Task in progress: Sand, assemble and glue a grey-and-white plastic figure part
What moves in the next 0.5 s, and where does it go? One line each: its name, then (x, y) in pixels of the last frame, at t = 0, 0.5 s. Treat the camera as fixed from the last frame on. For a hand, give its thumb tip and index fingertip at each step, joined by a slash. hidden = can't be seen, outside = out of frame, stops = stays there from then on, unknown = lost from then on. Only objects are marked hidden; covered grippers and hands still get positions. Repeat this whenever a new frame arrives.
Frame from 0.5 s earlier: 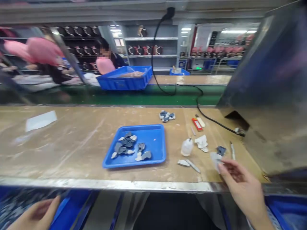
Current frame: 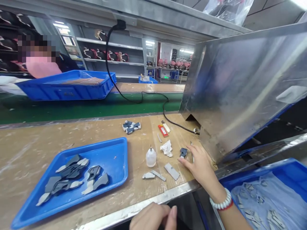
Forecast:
dark grey figure part with white tip: (183, 153) (182, 200)
right hand: (180, 159)/(184, 148) outside/(179, 180)

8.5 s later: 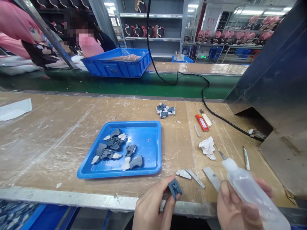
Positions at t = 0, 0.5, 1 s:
translucent glue bottle: (252, 194) (247, 209) hidden
right hand: (246, 193)/(248, 178) (244, 207)/(237, 191) unknown

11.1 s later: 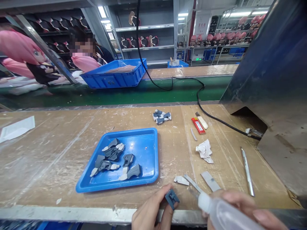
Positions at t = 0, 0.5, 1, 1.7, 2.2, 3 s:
translucent glue bottle: hidden (199, 155) (191, 157) stops
small light grey plastic insert: (181, 181) (181, 181) (181, 181) (182, 185) (171, 201) (167, 201)

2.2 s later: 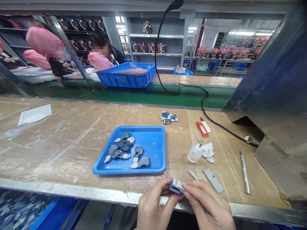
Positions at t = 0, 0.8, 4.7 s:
dark grey figure part with white tip: (176, 188) (173, 187) outside
small light grey plastic insert: (179, 185) (175, 186) outside
left hand: (177, 192)/(173, 183) (172, 195)/(172, 187) outside
right hand: (188, 195)/(180, 189) (189, 201)/(176, 192) (200, 222)/outside

